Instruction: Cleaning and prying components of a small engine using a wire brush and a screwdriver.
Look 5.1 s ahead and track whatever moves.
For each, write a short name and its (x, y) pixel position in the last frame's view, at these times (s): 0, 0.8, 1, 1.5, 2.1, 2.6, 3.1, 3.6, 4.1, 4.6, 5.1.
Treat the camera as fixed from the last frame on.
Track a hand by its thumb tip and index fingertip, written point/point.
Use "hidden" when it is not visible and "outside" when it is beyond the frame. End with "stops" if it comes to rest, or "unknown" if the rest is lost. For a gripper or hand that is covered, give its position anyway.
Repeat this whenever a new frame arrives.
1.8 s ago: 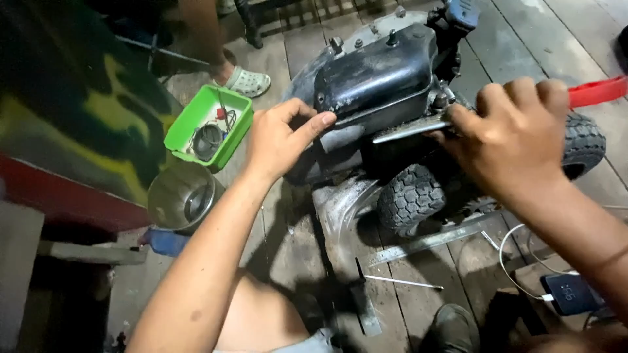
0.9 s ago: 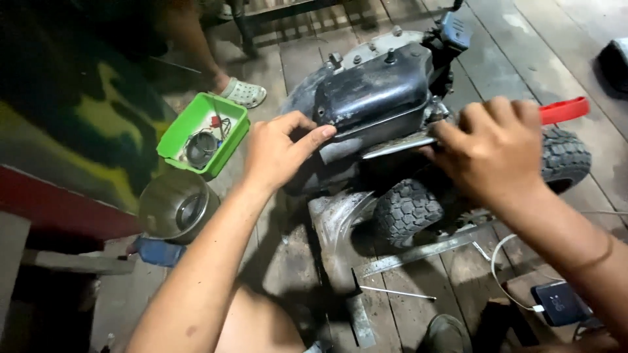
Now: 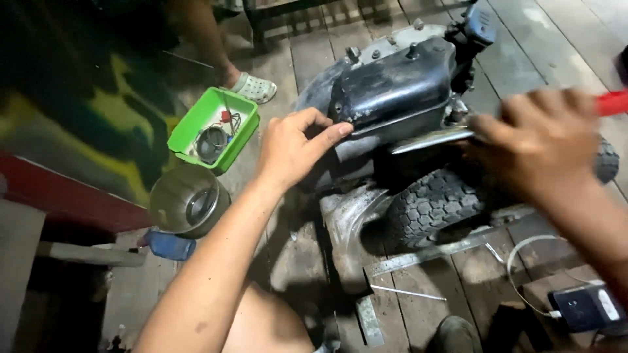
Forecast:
wire brush with red handle: (491, 127) (416, 200) (394, 189) (355, 209) (355, 213) (351, 217) (369, 212) (362, 212) (362, 212) (372, 205) (379, 205)
right hand: (470, 112)/(486, 111) (431, 203)/(396, 168) (406, 195)/(382, 162) (353, 219)/(356, 205) (356, 221)/(355, 212) (354, 227)/(351, 217) (370, 223)/(371, 209) (365, 221)/(364, 207) (364, 222)/(364, 208) (369, 220)/(374, 203) (375, 217)/(380, 200)

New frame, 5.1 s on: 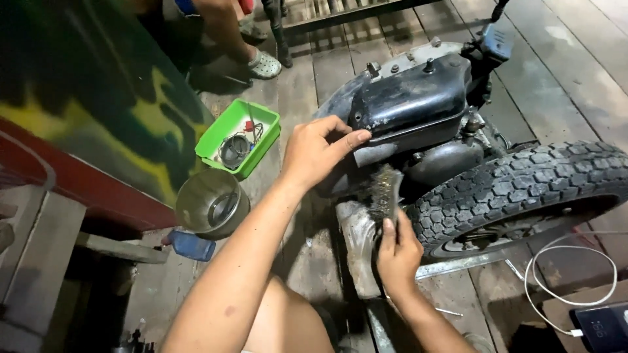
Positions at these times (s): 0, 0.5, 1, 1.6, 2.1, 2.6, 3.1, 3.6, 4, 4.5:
wire brush with red handle: (392, 212) (377, 215) (371, 221) (377, 218) (374, 218) (375, 219) (380, 219) (385, 220) (389, 219) (381, 218)
left hand: (365, 136)/(347, 139) (364, 137)/(346, 142) (365, 138)/(349, 140) (364, 137)/(348, 140) (364, 138)/(349, 142) (291, 99)/(307, 107) (334, 137)/(319, 110) (333, 138)/(324, 113) (332, 139)/(322, 113) (320, 135)/(320, 122)
right hand: (387, 224)/(393, 207) (377, 228)/(380, 209) (369, 232)/(368, 219) (380, 232)/(378, 217) (375, 230)/(375, 216) (379, 234)/(381, 218) (379, 232)/(382, 216) (386, 234)/(389, 217) (386, 234)/(390, 217) (384, 232)/(385, 213)

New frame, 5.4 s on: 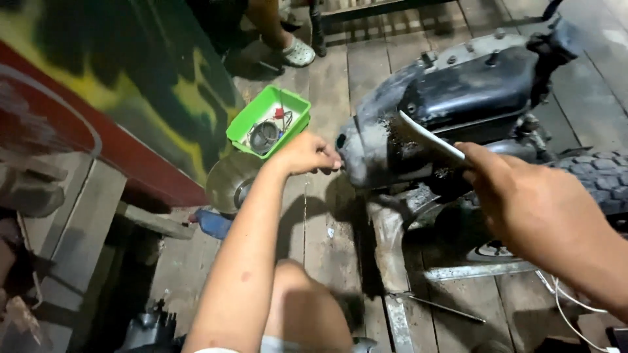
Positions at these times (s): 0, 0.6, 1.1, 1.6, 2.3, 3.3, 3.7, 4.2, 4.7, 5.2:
wire brush with red handle: (461, 159) (488, 168) (477, 187) (479, 176) (416, 177) (392, 173) (392, 172) stops
right hand: (477, 185)/(467, 142) (499, 189)/(490, 157) (495, 201)/(455, 163) (498, 191)/(454, 156) (422, 187)/(406, 150) (408, 188)/(397, 168) (412, 187)/(399, 165) (410, 183)/(395, 162) (411, 182)/(399, 161) (413, 182)/(401, 158)

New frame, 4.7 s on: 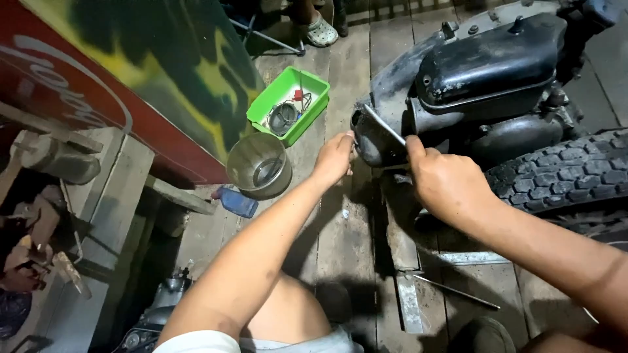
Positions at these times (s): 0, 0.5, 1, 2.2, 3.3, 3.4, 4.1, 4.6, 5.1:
wire brush with red handle: (407, 147) (409, 147) (413, 147) (437, 113) (450, 106) (452, 108) (463, 101) (481, 101) (414, 165)
grey engine cylinder shroud: (385, 114) (385, 114) (385, 114) (385, 114) (385, 114) (390, 122) (378, 115) (304, 136) (303, 163)
small metal bolt: hidden hidden hidden (411, 141) (425, 145) (426, 146) (435, 140) (446, 138) (406, 185)
left hand: (348, 136)/(356, 145) (347, 134)/(357, 149) (346, 132)/(355, 151) (404, 137)/(407, 139) (359, 105)/(367, 115) (358, 124)/(366, 127) (356, 116)/(359, 127) (289, 151)/(295, 154) (267, 161)/(274, 166)
right hand: (428, 161)/(416, 140) (429, 162)/(418, 137) (431, 162)/(420, 140) (419, 143)/(442, 100) (431, 147)/(458, 103) (431, 147)/(460, 104) (440, 143)/(470, 99) (460, 142)/(493, 101) (413, 189)/(415, 151)

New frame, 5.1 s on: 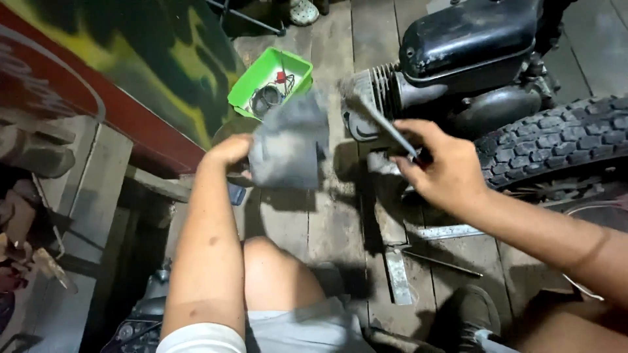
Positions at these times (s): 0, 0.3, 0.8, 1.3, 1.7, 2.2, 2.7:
wire brush with red handle: (397, 137) (403, 119) (418, 107) (424, 96) (428, 95) (434, 93) (435, 89)
grey engine cylinder shroud: (289, 145) (300, 214) (333, 218) (328, 234) stops
small metal bolt: (391, 157) (399, 150) (406, 140) (411, 133) (414, 134) (385, 172) (384, 174)
left hand: (253, 147)/(261, 152) (284, 185)/(276, 181) (336, 197)/(331, 181) (362, 173)/(364, 165) (408, 144)/(409, 124) (379, 174)/(382, 165) (375, 177)/(379, 159)
right hand: (397, 161)/(397, 122) (408, 150)/(412, 115) (417, 142)/(426, 105) (419, 136)/(436, 98) (423, 132)/(439, 94) (436, 128)/(450, 90) (436, 126)/(451, 89)

